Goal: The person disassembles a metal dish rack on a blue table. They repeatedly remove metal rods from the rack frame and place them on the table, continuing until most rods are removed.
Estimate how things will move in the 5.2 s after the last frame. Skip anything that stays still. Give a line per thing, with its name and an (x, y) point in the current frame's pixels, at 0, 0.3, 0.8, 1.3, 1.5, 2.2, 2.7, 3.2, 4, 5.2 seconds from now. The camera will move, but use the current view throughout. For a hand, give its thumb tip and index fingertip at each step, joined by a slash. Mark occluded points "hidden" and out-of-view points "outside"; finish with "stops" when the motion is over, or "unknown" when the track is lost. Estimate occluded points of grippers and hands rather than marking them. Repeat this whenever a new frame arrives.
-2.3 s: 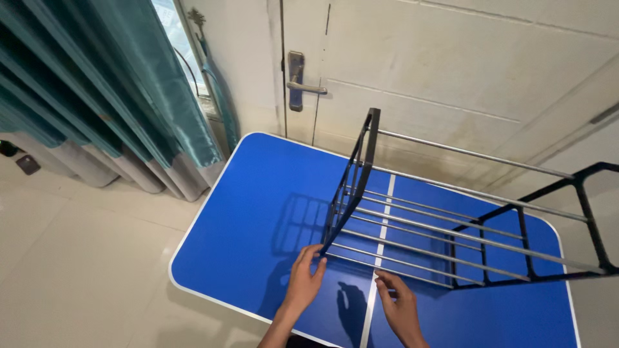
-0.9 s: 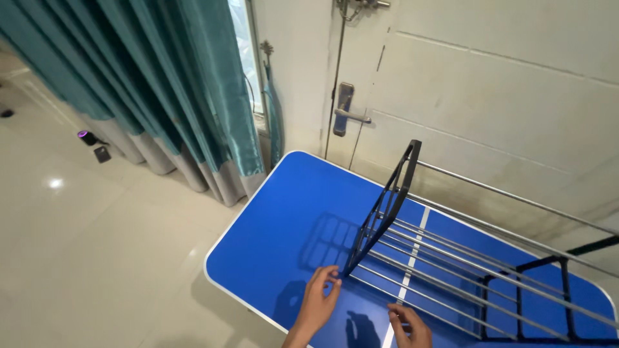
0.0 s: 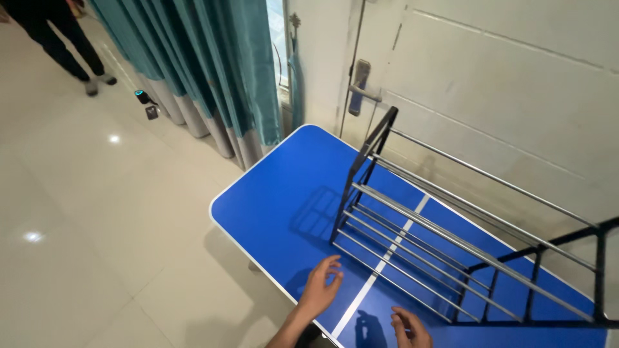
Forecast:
black-framed metal dish rack: (450, 237) (450, 237) (450, 237) (450, 237) (450, 237) (470, 237) (467, 235) (465, 238) (463, 232) (462, 229)
left hand: (342, 275)/(338, 256) (341, 269)/(341, 258) (345, 232)/(346, 228) (355, 204)/(352, 185) (361, 204)/(361, 190) (372, 195)/(377, 184) (371, 194)/(376, 181) (368, 196)/(374, 182) (370, 192)/(373, 182) (365, 189)/(370, 176)
right hand: (395, 316)/(395, 308) (412, 331)/(413, 323) (418, 336)/(419, 326) (407, 305)/(409, 293) (408, 296)/(413, 286) (408, 291)/(413, 282) (404, 244)/(413, 231) (387, 213)/(399, 196) (372, 202)/(376, 189) (416, 232)/(426, 223)

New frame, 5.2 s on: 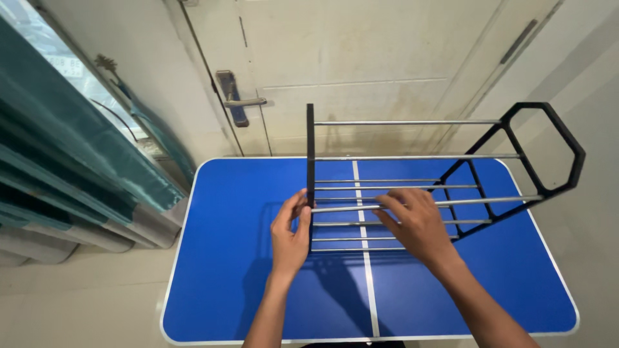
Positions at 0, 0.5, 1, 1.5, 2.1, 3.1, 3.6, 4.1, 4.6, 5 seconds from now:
black-framed metal dish rack: (406, 182) (415, 179) (415, 179) (410, 184) (398, 193) (398, 187) stops
silver metal rod: (426, 204) (427, 207) (427, 207) (430, 217) (416, 218) (418, 293) (384, 297) (332, 301) (294, 277) (284, 277)
left hand: (309, 207)/(304, 191) (318, 239)/(305, 241) (452, 247)/(454, 239) (514, 234)/(520, 224) (520, 217)/(514, 216) (468, 286)/(473, 270) (398, 280)/(389, 267) (329, 292)/(310, 280) (310, 302)/(296, 286) (289, 304)/(280, 286)
right hand: (376, 213)/(380, 200) (495, 231)/(509, 221) (542, 220)/(556, 210) (544, 213)/(551, 201) (535, 212)/(541, 209) (486, 273)/(489, 264) outside/(393, 339) outside/(367, 335) (323, 337)/(318, 323) (295, 329)/(292, 317)

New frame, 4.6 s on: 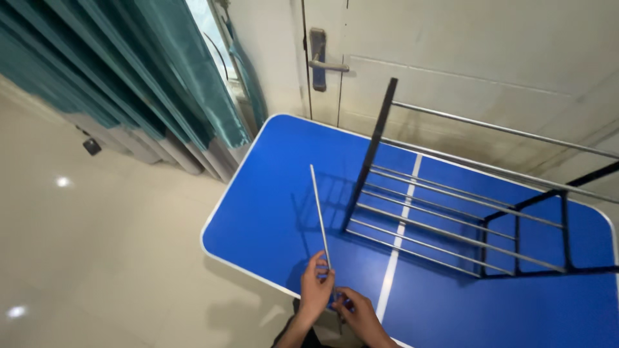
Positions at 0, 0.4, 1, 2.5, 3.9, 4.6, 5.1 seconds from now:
black-framed metal dish rack: (464, 193) (464, 193) (464, 193) (464, 193) (451, 180) (462, 185) (454, 201)
silver metal rod: (325, 244) (315, 240) (307, 225) (270, 188) stops
left hand: (333, 271)/(324, 252) (313, 265)/(310, 246) (297, 284)/(296, 273) (274, 253)/(270, 243) (395, 267)/(390, 255) (366, 196)/(360, 179) (371, 234)/(374, 221)
right hand: (334, 306)/(333, 292) (310, 288)/(312, 278) (297, 261)/(301, 257) (328, 276)/(334, 258) (481, 232)/(497, 214) (400, 272)/(409, 254) (446, 298)/(446, 289)

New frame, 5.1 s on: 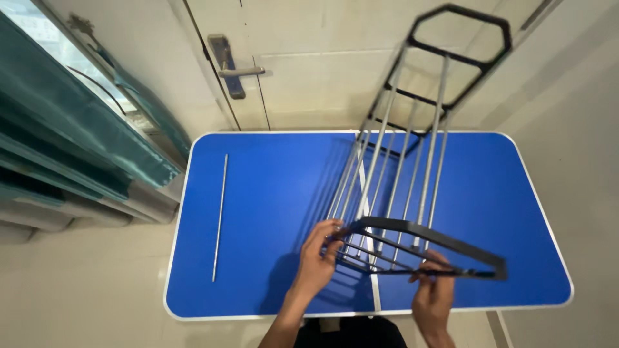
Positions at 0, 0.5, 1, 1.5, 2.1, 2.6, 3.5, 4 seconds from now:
black-framed metal dish rack: (401, 174) (380, 192) (380, 193) (397, 183) (403, 172) (413, 179) stops
silver metal rod: (379, 140) (379, 140) (379, 140) (379, 140) (379, 140) (442, 201) (444, 203) (437, 206)
left hand: (341, 240)/(340, 226) (393, 307)/(399, 292) (282, 172)/(270, 153) (284, 158)/(276, 144) (324, 214)/(321, 210) (321, 223)/(329, 213) (319, 220)/(323, 213) (317, 268)/(286, 279)
right hand: (424, 272)/(422, 264) (467, 241)/(490, 230) (438, 295)/(440, 285) (497, 244)/(502, 240) (391, 230)/(393, 222) (326, 222)/(331, 215) (329, 230)/(331, 216) (498, 211)/(508, 207)

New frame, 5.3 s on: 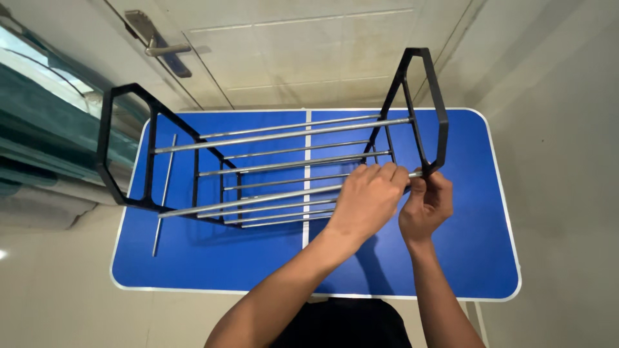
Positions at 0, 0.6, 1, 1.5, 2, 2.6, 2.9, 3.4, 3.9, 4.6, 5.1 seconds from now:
black-framed metal dish rack: (285, 159) (315, 155) (335, 151) stops
silver metal rod: (164, 194) (164, 194) (164, 194) (164, 194) (164, 194) (164, 194) (154, 189) (160, 189) (155, 190) stops
silver metal rod: (290, 195) (288, 216) (278, 243) (230, 280) (212, 261) (201, 237) (183, 218) (175, 198) (165, 191) (153, 189) (154, 186)
left hand: (398, 184)/(400, 181) (363, 186)/(368, 174) (304, 216)/(313, 198) (166, 278)/(166, 260) (193, 255)/(179, 249) (168, 248)/(165, 242) (145, 249)/(138, 243) (150, 248)/(149, 243) (157, 251)/(147, 242) (155, 247)/(150, 241) (156, 244)/(153, 242)
right hand: (417, 179)/(423, 174) (433, 164)/(440, 164) (403, 207)/(422, 199) (272, 305)/(262, 293) (256, 294)/(255, 284) (207, 262)/(211, 256) (185, 248)/(192, 242) (174, 229)/(180, 223) (166, 227)/(170, 214) (161, 233)/(163, 209) (165, 233)/(165, 208)

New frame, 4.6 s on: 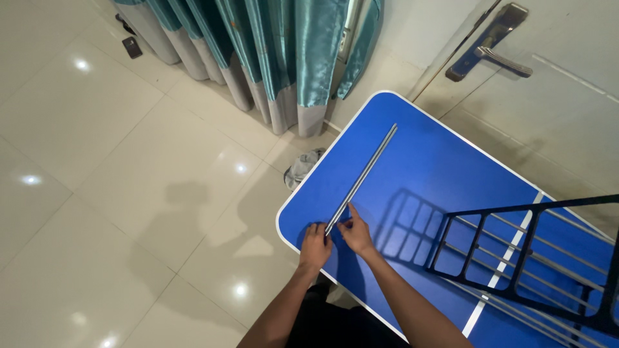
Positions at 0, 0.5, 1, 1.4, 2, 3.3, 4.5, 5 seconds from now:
black-framed metal dish rack: (546, 273) (546, 273) (546, 273) (546, 273) (546, 273) (546, 273) (573, 277) (574, 275)
silver metal rod: (360, 180) (360, 178) (354, 174) (349, 168) (346, 164) (389, 206) stops
silver metal rod: (362, 182) (363, 179) (356, 176) (352, 169) (348, 166) (394, 210) stops
left hand: (328, 236)/(326, 226) (328, 232)/(324, 226) (318, 228)/(315, 220) (313, 223)/(310, 215) (312, 225)/(306, 211) outside (592, 303)/(589, 292) (598, 304)/(599, 282)
right hand: (339, 225)/(350, 202) (339, 226)/(351, 201) (336, 217)/(343, 195) (332, 210)/(339, 187) (333, 218)/(341, 197) outside outside outside

